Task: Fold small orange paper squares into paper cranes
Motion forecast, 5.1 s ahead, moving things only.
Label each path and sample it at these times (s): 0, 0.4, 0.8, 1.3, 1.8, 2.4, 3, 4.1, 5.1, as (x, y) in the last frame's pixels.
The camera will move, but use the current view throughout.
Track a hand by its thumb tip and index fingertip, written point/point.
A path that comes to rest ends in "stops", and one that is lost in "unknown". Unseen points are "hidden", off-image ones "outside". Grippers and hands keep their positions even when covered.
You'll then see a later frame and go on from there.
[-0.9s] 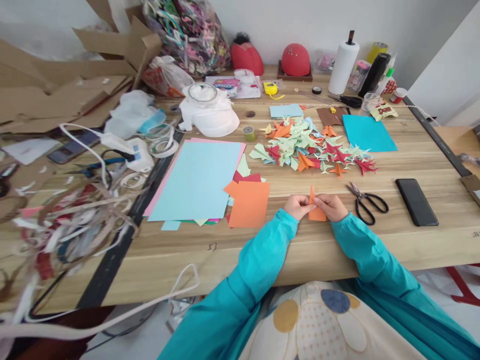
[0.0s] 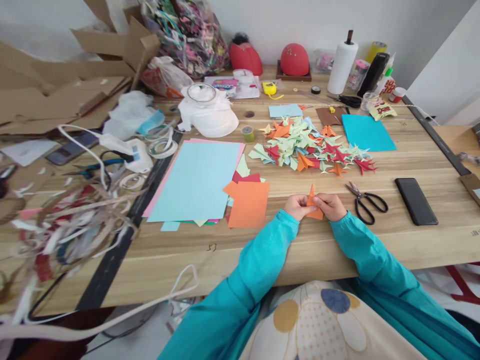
folded orange origami paper: (313, 205) (308, 199) (307, 199) (310, 198) (314, 194) (316, 192) (313, 194) (318, 210) (326, 200)
left hand: (322, 210)/(309, 209) (316, 200)/(306, 202) (316, 200)/(309, 200) (315, 197)/(310, 200) (317, 197)/(310, 202) (317, 196)/(312, 205) (312, 191)/(310, 196) (317, 202)/(314, 209) (313, 199)/(310, 207)
right hand: (312, 200)/(315, 209) (313, 201)/(316, 205) (313, 202)/(318, 210) (315, 198)/(320, 209) (317, 195)/(323, 205) (319, 193)/(325, 203) (316, 196)/(322, 206) (316, 196)/(318, 206) (329, 184)/(332, 197)

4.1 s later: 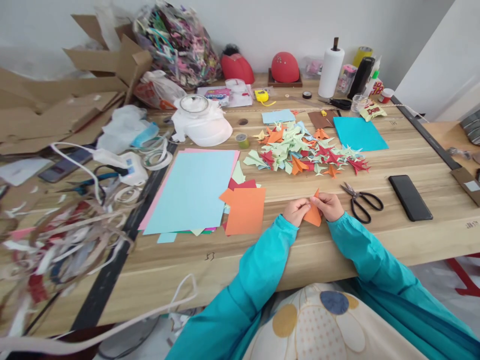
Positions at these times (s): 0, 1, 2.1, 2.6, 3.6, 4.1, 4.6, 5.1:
folded orange origami paper: (313, 212) (321, 201) (318, 222) (312, 214) (311, 203) stops
left hand: (312, 204)/(310, 212) (308, 201)/(306, 209) (312, 199)/(309, 209) (307, 194)/(302, 198) (310, 200)/(308, 198) stops
right hand: (311, 198)/(314, 208) (323, 186)/(327, 198) (305, 216)/(322, 216) (307, 212)/(314, 212) (311, 203)/(311, 203) (310, 204)/(309, 203) (310, 204)/(310, 206) (313, 199)/(316, 206)

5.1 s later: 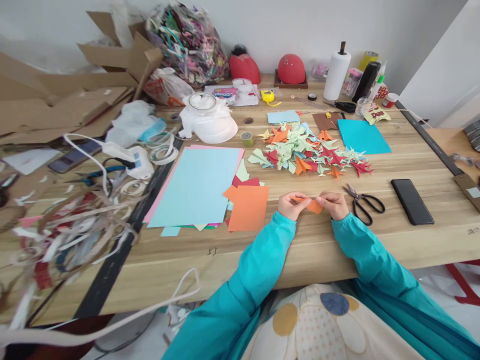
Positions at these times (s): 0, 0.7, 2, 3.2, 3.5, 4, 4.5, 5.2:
folded orange origami paper: (314, 205) (315, 196) (322, 196) stops
left hand: (313, 200)/(307, 199) (305, 192)/(304, 185) (317, 204)/(314, 199) (313, 201)/(309, 198) (315, 202)/(310, 197) (314, 203)/(312, 199) (314, 203)/(310, 201) (314, 203)/(313, 198)
right hand: (316, 199)/(318, 206) (316, 200)/(318, 180) (314, 204)/(315, 203) (315, 202)/(314, 197) (315, 202)/(314, 196) (315, 203)/(315, 201) stops

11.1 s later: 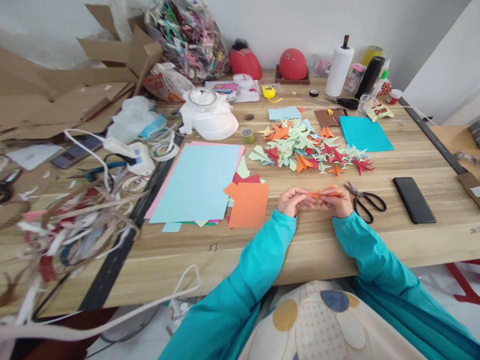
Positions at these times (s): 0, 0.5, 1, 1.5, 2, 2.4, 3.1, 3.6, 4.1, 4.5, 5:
folded orange origami paper: (325, 194) (325, 193) (325, 195) (323, 195) (323, 195) (322, 195) (318, 192) (317, 190) (318, 197) (316, 209) (317, 213)
left hand: (308, 196)/(307, 195) (306, 194)/(308, 193) (317, 200)/(315, 196) (315, 202)/(314, 198) (314, 199)/(313, 187) (315, 198)/(315, 198) (311, 194)/(309, 196) (308, 192)/(307, 195) (317, 200)/(310, 207) (316, 199)/(311, 201) (318, 202)/(311, 207)
right hand: (321, 198)/(322, 194) (321, 197)/(322, 193) (317, 200)/(317, 196) (318, 201)/(319, 198) (318, 199)/(319, 198) (317, 202)/(316, 201) (321, 197)/(321, 195) (325, 191)/(325, 176) (315, 204)/(321, 177) (314, 207)/(313, 191) (312, 213)/(312, 204)

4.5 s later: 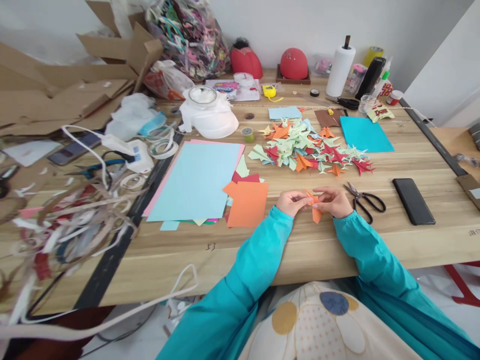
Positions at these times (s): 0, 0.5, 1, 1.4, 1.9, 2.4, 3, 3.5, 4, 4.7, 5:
folded orange origami paper: (316, 209) (316, 213) (317, 215) (318, 217) (320, 218) stops
right hand: (313, 207)/(312, 191) (311, 213)/(311, 204) (310, 212)/(317, 206) stops

